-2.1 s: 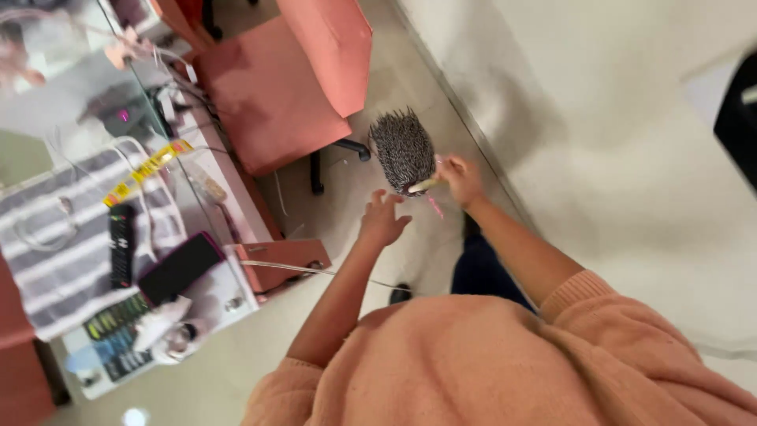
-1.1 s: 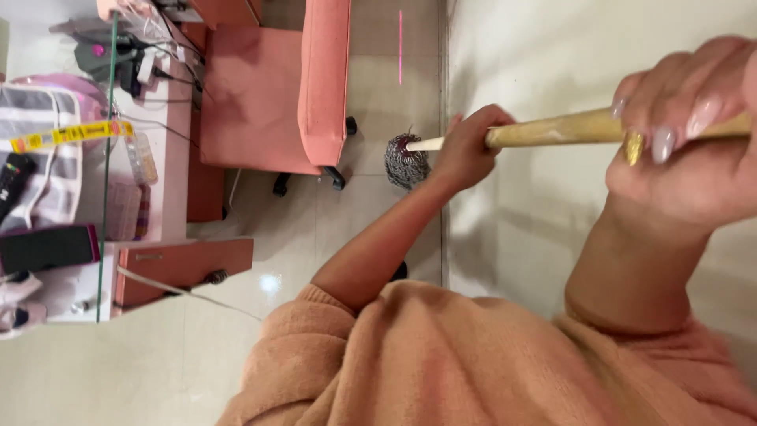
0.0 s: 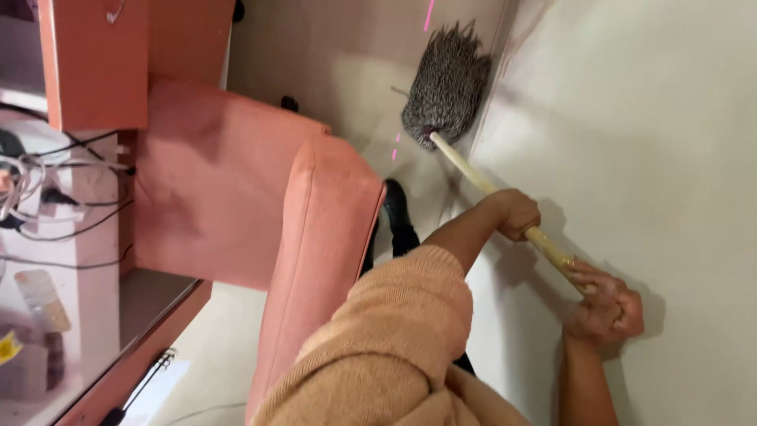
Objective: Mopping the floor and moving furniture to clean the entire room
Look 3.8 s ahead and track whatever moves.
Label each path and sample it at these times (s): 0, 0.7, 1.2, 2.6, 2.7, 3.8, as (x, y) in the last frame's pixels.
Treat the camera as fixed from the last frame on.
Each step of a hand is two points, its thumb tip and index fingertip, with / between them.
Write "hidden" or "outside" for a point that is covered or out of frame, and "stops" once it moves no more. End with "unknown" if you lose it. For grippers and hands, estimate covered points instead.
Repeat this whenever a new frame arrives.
string mop with wooden handle: (452, 154) (337, 73) (439, 56) (548, 208) (545, 208) (461, 268)
pink swivel chair: (272, 225) (272, 225) (272, 225) (360, 234) (358, 229) (453, 38)
left hand: (525, 242)/(524, 234) (429, 84)/(421, 90) (525, 105)/(519, 103) (497, 297)/(542, 243) (481, 292)/(527, 237) (468, 53)/outside
right hand: (617, 296)/(612, 292) (475, 77)/(491, 102) (559, 99)/(580, 140) (588, 159)/(600, 130) (594, 160)/(607, 130) (524, 242)/(529, 271)

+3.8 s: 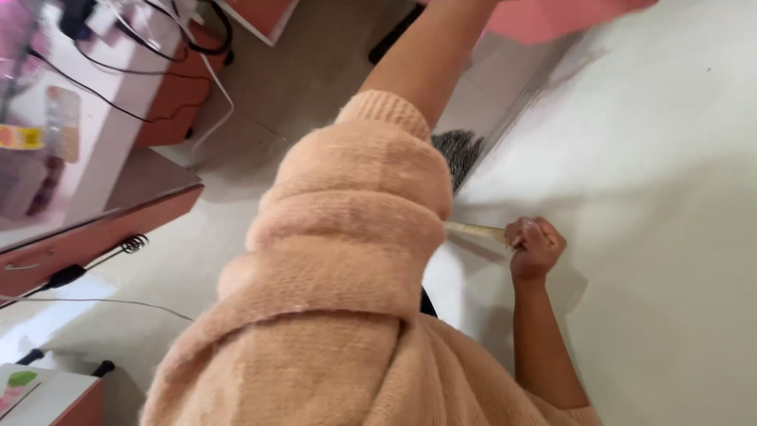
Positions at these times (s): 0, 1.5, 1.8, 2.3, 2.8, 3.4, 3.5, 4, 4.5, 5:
string mop with wooden handle: (464, 230) (210, 174) (186, 227) (205, 204) (311, 105) (243, 215) (215, 238) (201, 290) (359, 230) (360, 271)
pink swivel chair: (550, 17) (239, 100) (239, 100) (239, 100) (239, 100) hidden hidden hidden hidden hidden
left hand: (539, 50)/(587, 0) (303, 181)/(296, 178) (265, 218)/(262, 226) (255, 194)/(260, 204) (404, 109)/(399, 110) (331, 234)/(327, 227) (305, 251)/(300, 248) (264, 287)/(251, 287) (433, 271)/(419, 267) (400, 326)/(405, 330)
right hand: (527, 221)/(522, 247) (293, 215)/(274, 198) (232, 263)/(242, 263) (233, 218)/(264, 210) (419, 153)/(426, 159) (315, 275)/(314, 284) (266, 310)/(277, 308) (224, 345)/(247, 344) (409, 365)/(421, 379) unknown

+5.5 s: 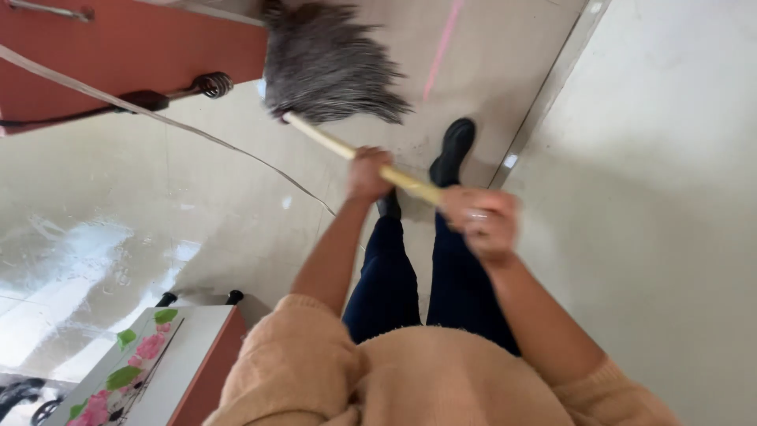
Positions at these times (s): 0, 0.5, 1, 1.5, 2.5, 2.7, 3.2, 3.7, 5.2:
string mop with wooden handle: (319, 136) (357, 135) (674, 46) (532, 89) (298, 199) (369, 139) (639, 2) outside outside
left hand: (391, 172)/(390, 168) (411, 143)/(402, 137) (636, 40)/(646, 29) (615, 151)/(619, 160) (379, 199)/(369, 198) (465, 152)/(449, 150) (705, 80)/(703, 83) outside outside
right hand: (468, 215)/(465, 228) (484, 192)/(510, 205) outside unknown

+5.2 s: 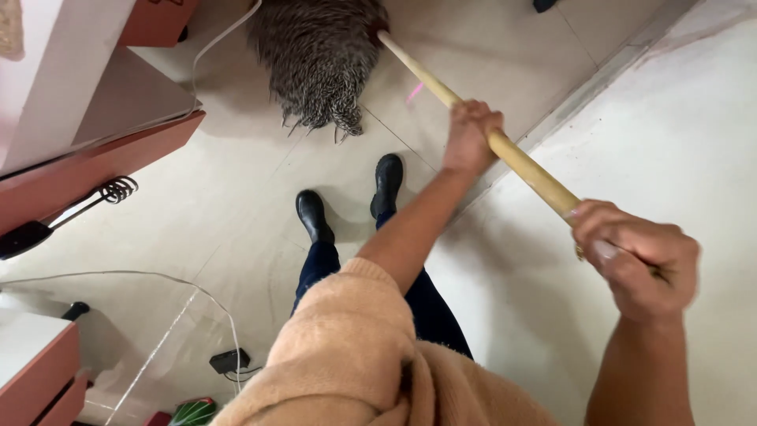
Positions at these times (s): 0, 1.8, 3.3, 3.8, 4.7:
string mop with wooden handle: (416, 69) (201, 235) (181, 305) (145, 360) (188, 336)
pink swivel chair: (544, 5) hidden (372, 257) (324, 174) (250, 142)
left hand: (497, 135)/(496, 138) (298, 187)/(291, 188) (247, 262)/(246, 246) (181, 329)/(177, 316) (256, 309)/(257, 294)

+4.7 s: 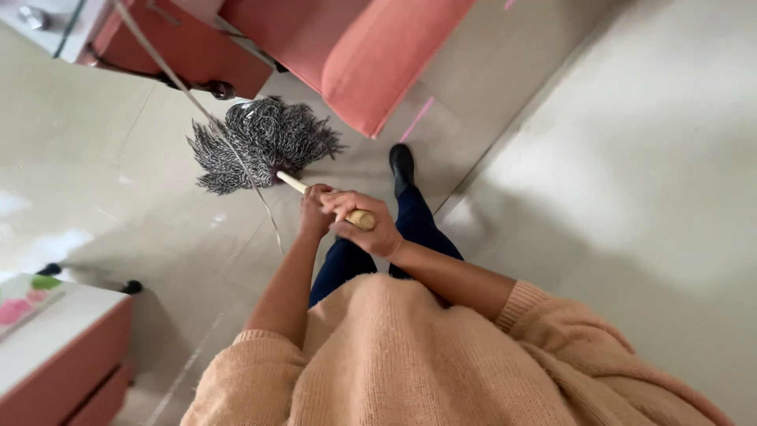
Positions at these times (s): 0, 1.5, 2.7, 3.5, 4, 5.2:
string mop with wooden handle: (291, 181) outside (559, 32) (428, 135) (436, 181) (201, 220)
left hand: (329, 207)/(331, 191) outside (583, 109)/(585, 114) (453, 189)/(459, 190) (475, 227)/(479, 232) (261, 243)/(263, 239)
right hand: (328, 232)/(341, 221) outside outside (545, 198)/(546, 220) (521, 270)/(526, 292) (334, 258)/(332, 276)

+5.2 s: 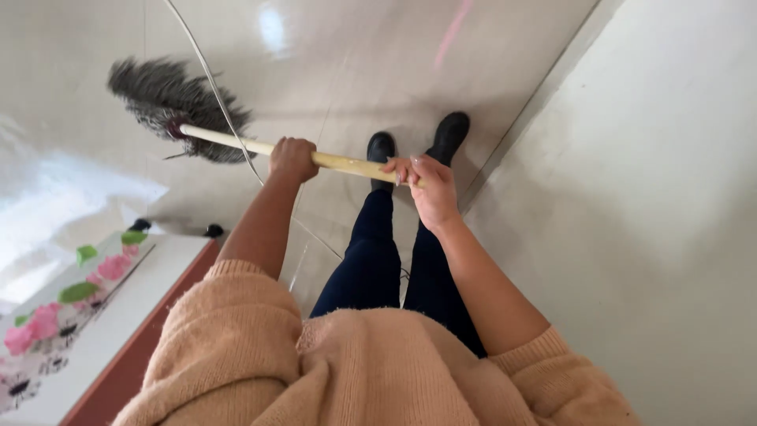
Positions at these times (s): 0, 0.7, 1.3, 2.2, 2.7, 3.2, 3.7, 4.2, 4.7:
string mop with wooden handle: (225, 140) (570, 144) (420, 308) (409, 337) (366, 372) (334, 377) (360, 340) (353, 348) (308, 315)
left hand: (313, 161)/(315, 156) (528, 212)/(533, 208) (366, 331)/(395, 310) (391, 374)/(382, 380) (367, 371)/(367, 388) (335, 384)/(325, 394) (318, 351)/(328, 355) (318, 296)/(333, 286) (265, 260)/(275, 255)
right hand: (414, 159)/(416, 186) (610, 363)/(597, 392) (403, 412)/(380, 419) outside outside outside outside (240, 392)/(237, 392) outside

